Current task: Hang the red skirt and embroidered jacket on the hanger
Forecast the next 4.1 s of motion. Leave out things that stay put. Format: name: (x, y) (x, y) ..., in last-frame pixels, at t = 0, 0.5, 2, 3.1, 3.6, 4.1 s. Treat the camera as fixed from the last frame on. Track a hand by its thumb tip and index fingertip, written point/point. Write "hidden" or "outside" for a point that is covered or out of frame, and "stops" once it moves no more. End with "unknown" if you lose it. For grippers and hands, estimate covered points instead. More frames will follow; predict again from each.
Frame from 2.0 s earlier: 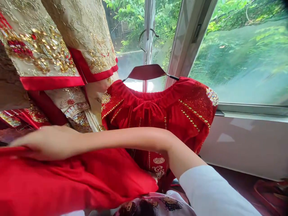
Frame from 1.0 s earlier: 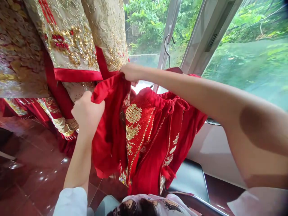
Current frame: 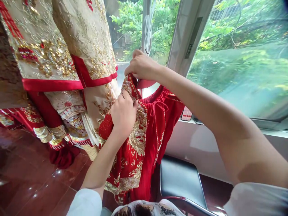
red jacket with gold embroidery: (126, 144) (119, 132) (125, 131) (125, 130) (123, 133) (123, 134)
left hand: (135, 100)/(125, 92) (127, 98)/(123, 95) (155, 81)/(158, 81) (158, 78)/(159, 77) (157, 78)/(159, 79) (162, 81)/(160, 79)
right hand: (134, 73)/(128, 80) (151, 92)/(150, 96) (164, 90)/(158, 91) (157, 88)/(162, 88) (158, 86)/(165, 86) (162, 76)/(163, 76)

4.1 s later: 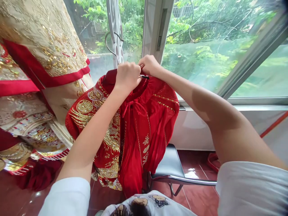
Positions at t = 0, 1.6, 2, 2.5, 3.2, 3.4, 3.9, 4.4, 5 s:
red jacket with gold embroidery: (106, 138) (110, 133) (111, 131) (114, 120) (109, 112) (116, 115) (112, 120) (110, 124) (123, 126)
left hand: (138, 76)/(136, 74) (144, 66)/(141, 66) (146, 64)/(143, 65) (148, 70)/(148, 63) (162, 92)/(172, 82) unknown

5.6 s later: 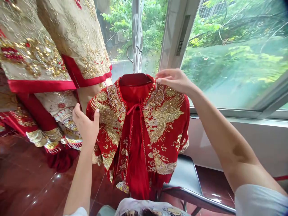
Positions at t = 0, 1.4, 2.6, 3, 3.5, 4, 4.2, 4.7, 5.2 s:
red jacket with gold embroidery: (135, 129) (132, 122) (140, 119) (138, 115) (132, 125) (136, 119) (137, 117) (134, 120) (133, 118)
right hand: (159, 80)/(158, 82) (136, 79)/(139, 79) (158, 121)/(164, 109) (138, 123)/(144, 105) (167, 87)/(163, 80) (146, 75)/(151, 80) (148, 72)/(148, 78) (147, 83)/(149, 81) (149, 137)/(151, 133)

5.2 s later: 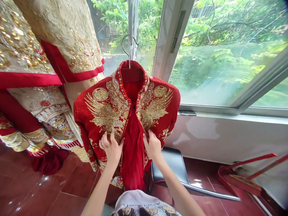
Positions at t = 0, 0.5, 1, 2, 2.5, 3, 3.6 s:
red jacket with gold embroidery: (128, 117) (131, 118) (133, 117) (132, 115) (134, 114) (137, 116) (137, 116)
left hand: (122, 138)/(112, 134) (124, 141)/(122, 145) (135, 139)/(135, 140) (112, 171)/(114, 170) (122, 172)/(122, 172) (130, 175)/(130, 176) (134, 191)/(130, 186)
right hand: (145, 136)/(147, 131) (138, 144)/(143, 151) (136, 137)/(138, 143) (160, 148)/(159, 149) unknown

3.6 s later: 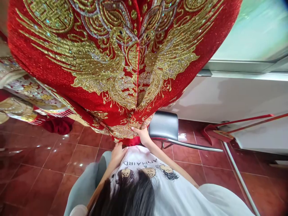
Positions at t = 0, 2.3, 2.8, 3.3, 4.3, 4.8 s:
red jacket with gold embroidery: (134, 78) (136, 84) (134, 85) (135, 85) (135, 84) (136, 81)
right hand: (132, 128)/(134, 122) (140, 133)/(140, 132) (139, 130)/(139, 123) (139, 129)/(139, 122) (138, 136)/(141, 141) (135, 131)/(139, 134)

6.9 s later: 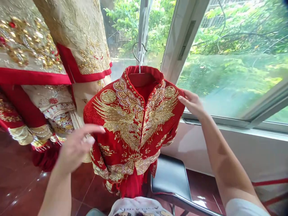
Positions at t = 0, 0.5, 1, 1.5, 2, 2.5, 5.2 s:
red jacket with gold embroidery: (136, 126) (139, 125) (137, 127) (137, 133) (136, 126) (142, 123) (210, 211)
left hand: (100, 139)/(106, 133) (109, 100)/(98, 92) (104, 98)/(104, 102) (136, 100)/(128, 108) (136, 107)/(127, 103) (102, 112)/(99, 99) (126, 152)/(128, 155)
right hand: (178, 96)/(176, 89) (191, 95)/(177, 97) (188, 94)/(179, 99) (139, 107)/(139, 116) (135, 167)/(139, 176) (186, 126)/(200, 118) (163, 208)/(163, 213)

